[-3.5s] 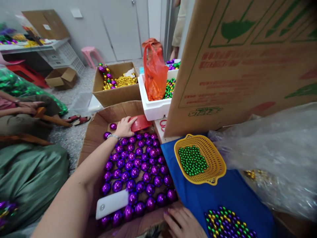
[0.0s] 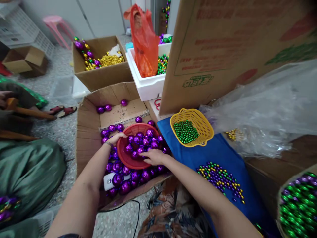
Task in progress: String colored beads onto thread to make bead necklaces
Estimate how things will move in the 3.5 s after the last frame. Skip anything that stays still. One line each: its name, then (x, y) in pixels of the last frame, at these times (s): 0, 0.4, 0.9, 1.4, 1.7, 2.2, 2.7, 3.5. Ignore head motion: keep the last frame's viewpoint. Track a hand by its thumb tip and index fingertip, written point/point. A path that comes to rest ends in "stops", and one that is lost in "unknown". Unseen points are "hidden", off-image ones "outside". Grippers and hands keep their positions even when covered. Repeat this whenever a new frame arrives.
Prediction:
red plastic basket: (139, 145) (133, 152) (139, 171) outside hidden hidden hidden hidden
bunch of large purple beads: (142, 143) (136, 146) (138, 146) (242, 175) outside outside outside outside
left hand: (127, 138)/(131, 137) (117, 147)/(121, 144) (105, 165)/(112, 155) (260, 190)/(256, 187) outside outside outside outside
right hand: (145, 162)/(140, 156) (165, 160)/(159, 154) (170, 221)/(164, 208) unknown

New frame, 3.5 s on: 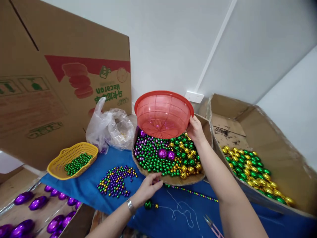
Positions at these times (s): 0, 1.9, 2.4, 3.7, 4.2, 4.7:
red plastic basket: (163, 114) hidden outside outside outside (12, 230)
bunch of large purple beads: hidden hidden hidden (47, 222) (37, 229) (26, 237)
right hand: (190, 117)/(187, 116) outside (58, 237)/outside (54, 216)/(73, 193) unknown

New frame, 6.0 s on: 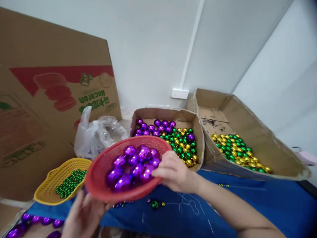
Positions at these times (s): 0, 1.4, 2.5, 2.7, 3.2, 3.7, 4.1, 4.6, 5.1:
red plastic basket: (129, 169) (189, 101) (238, 144) (238, 144) (238, 144) (238, 144) (238, 144) hidden hidden
white thread with needle: (188, 205) (188, 205) (182, 201) (179, 203) (188, 206) (200, 209) (187, 211) (183, 215) (183, 215)
bunch of large purple beads: (134, 167) (158, 146) stops
left hand: (82, 192)/(101, 180) (163, 162)/(163, 152) (162, 178)/(166, 173) (165, 198)/(171, 192) (164, 205)/(168, 203) (157, 202)/(162, 201) (161, 206)/(165, 199) outside outside
right hand: (158, 179)/(152, 176) (221, 112)/(216, 109) (193, 197)/(193, 197) (188, 199)/(190, 200) (208, 192)/(204, 195) (241, 186)/(237, 189) (213, 195)/(207, 193) unknown

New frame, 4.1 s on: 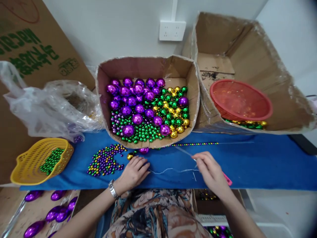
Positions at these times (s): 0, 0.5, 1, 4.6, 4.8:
left hand: (147, 172)/(150, 166) (121, 209)/(125, 202) outside outside outside

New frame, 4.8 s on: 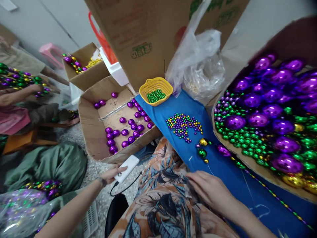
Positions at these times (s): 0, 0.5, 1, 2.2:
white power bank with cable: (127, 169) (122, 172) (125, 170) (120, 156)
shallow cardboard box of purple beads: (119, 119) (116, 122) (109, 115) (105, 122)
left hand: (128, 168)/(127, 168) (127, 173)/(128, 172) (130, 175)/(131, 172) (104, 158)/(107, 158)
right hand: (191, 181)/(184, 177) (132, 142)/(129, 142) (125, 144)/(124, 146) (117, 148)/(116, 149)

